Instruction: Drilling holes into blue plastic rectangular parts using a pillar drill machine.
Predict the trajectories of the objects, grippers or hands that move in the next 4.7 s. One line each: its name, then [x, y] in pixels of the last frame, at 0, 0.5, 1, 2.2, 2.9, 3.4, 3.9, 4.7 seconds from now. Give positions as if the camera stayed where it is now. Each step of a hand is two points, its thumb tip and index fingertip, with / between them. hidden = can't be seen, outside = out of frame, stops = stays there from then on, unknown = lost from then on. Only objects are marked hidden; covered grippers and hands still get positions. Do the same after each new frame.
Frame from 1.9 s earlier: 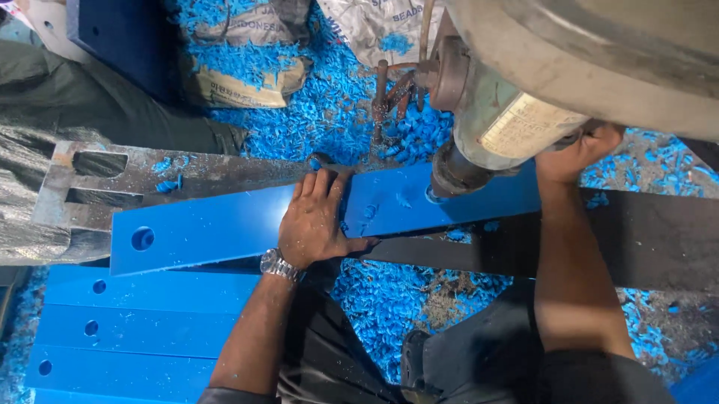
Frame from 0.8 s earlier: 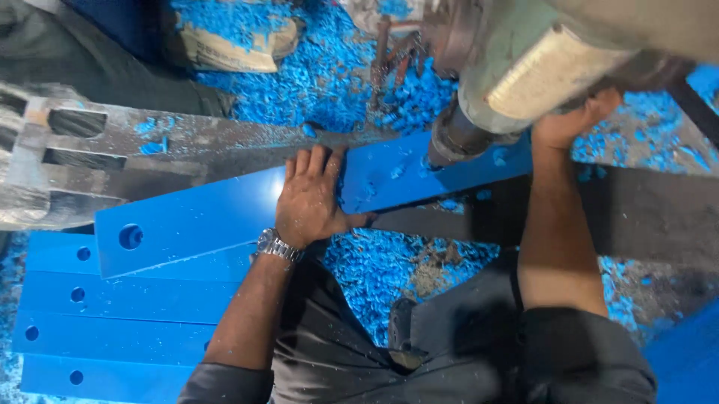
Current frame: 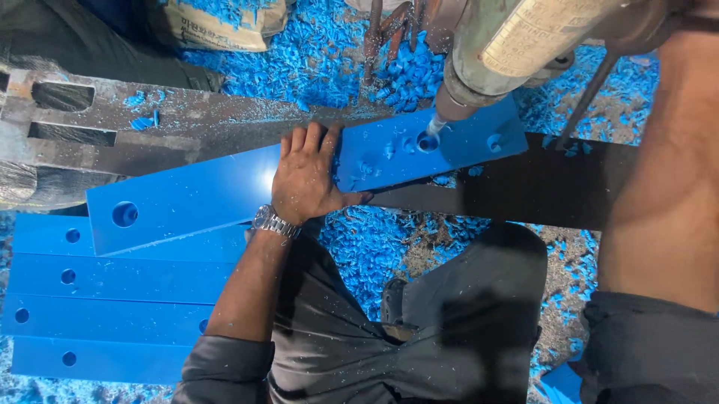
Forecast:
blue plastic strip with two holes: [309, 176] [306, 195] [321, 267] [348, 306] stops
drill press feed handle: [606, 65] [580, 82] [563, 93] hidden hidden hidden hidden hidden
left hand: [365, 201]/[334, 123] [359, 217]/[327, 145] [363, 304]/[357, 231] [403, 338]/[399, 261] stops

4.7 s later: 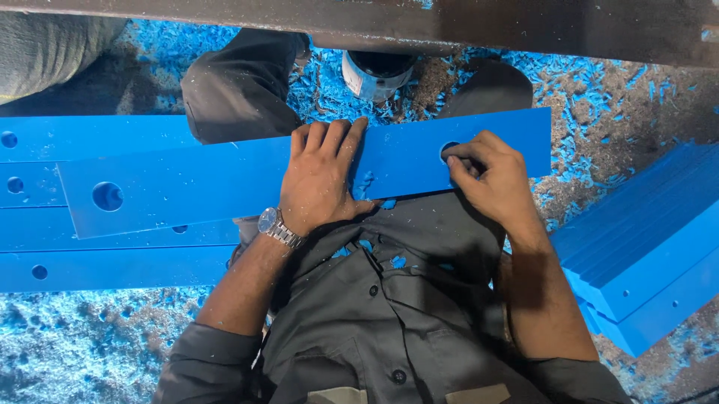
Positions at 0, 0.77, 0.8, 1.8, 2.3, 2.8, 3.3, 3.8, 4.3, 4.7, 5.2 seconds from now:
right hand: [452, 162]/[449, 152] [441, 165]/[445, 156] [440, 166]/[446, 156] [459, 170]/[444, 154] [457, 176]/[444, 168] [462, 160]/[440, 147] [461, 155]/[440, 142] [464, 166]/[462, 156] [446, 158]/[445, 153] [446, 160]/[448, 153] [445, 179]/[451, 167]

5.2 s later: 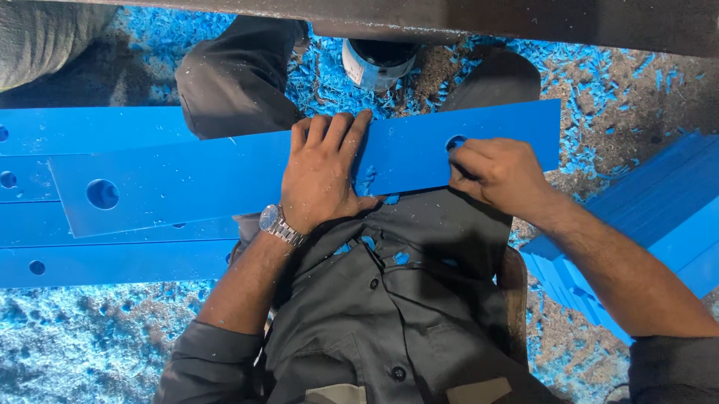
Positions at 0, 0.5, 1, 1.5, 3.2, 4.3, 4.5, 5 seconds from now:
blue plastic strip with two holes: [310, 168] [311, 168] [310, 169] [314, 169] [315, 196] [150, 319] [194, 266] [191, 243]
left hand: [375, 205]/[365, 109] [376, 206]/[364, 110] [378, 204]/[368, 110] [375, 206]/[367, 113] [178, 226]/[189, 219] [160, 294]/[156, 296] [176, 276]/[170, 283] [194, 247]/[185, 260]
right hand: [450, 176]/[456, 163] [452, 181]/[457, 155] [506, 130]/[511, 125] [453, 185]/[454, 179] [545, 108]/[551, 100] [216, 343]/[213, 311] [223, 336]/[224, 312] [214, 338]/[219, 320]

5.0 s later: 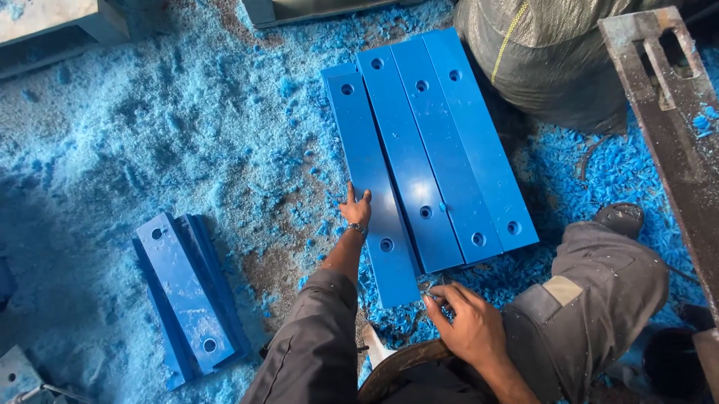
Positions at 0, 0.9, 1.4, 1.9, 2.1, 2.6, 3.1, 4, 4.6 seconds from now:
blue plastic strip with two holes: [372, 189] [376, 179] [376, 172] [389, 144] stops
left hand: [369, 191]/[346, 182] [407, 297]/[398, 251] [414, 273]/[403, 236] outside outside outside unknown
right hand: [426, 300]/[433, 295] [431, 299]/[435, 292] [437, 298]/[441, 294] [534, 363]/[565, 336] outside outside outside outside outside

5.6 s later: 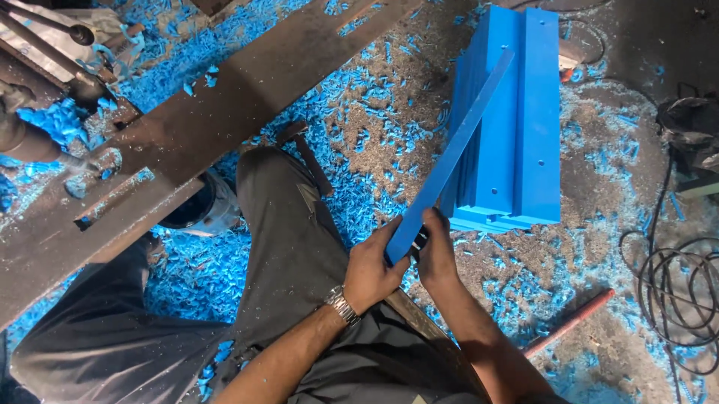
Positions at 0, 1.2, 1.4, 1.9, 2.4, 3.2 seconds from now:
blue plastic strip with two holes: [452, 155] [145, 318] [121, 333] [64, 358] [72, 331] [79, 294]
drill press feed handle: [45, 50] [45, 50] [45, 50] outside outside outside
left hand: [407, 259]/[398, 216] outside outside [136, 336]/[55, 315] [151, 294]/[70, 257] [127, 235]/[46, 204]
right hand: [430, 214]/[426, 208] [217, 215]/[216, 216] [184, 234]/[184, 239] [185, 76]/[191, 66] outside [119, 54]/[152, 76]

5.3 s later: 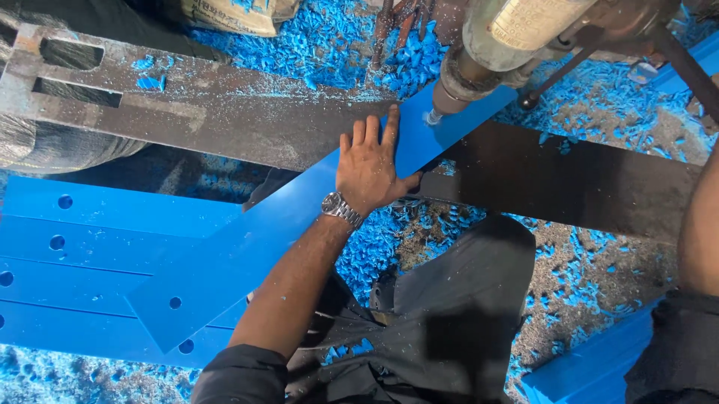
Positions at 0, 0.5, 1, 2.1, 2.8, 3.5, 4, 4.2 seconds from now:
blue plastic strip with two holes: [326, 202] [325, 203] [325, 204] [323, 204] [321, 201] [311, 186] [307, 177] [312, 178]
left hand: [417, 181]/[391, 104] [416, 181]/[391, 105] [416, 180]/[390, 103] [417, 174]/[376, 105] [414, 176]/[371, 110] [397, 182]/[354, 116] stops

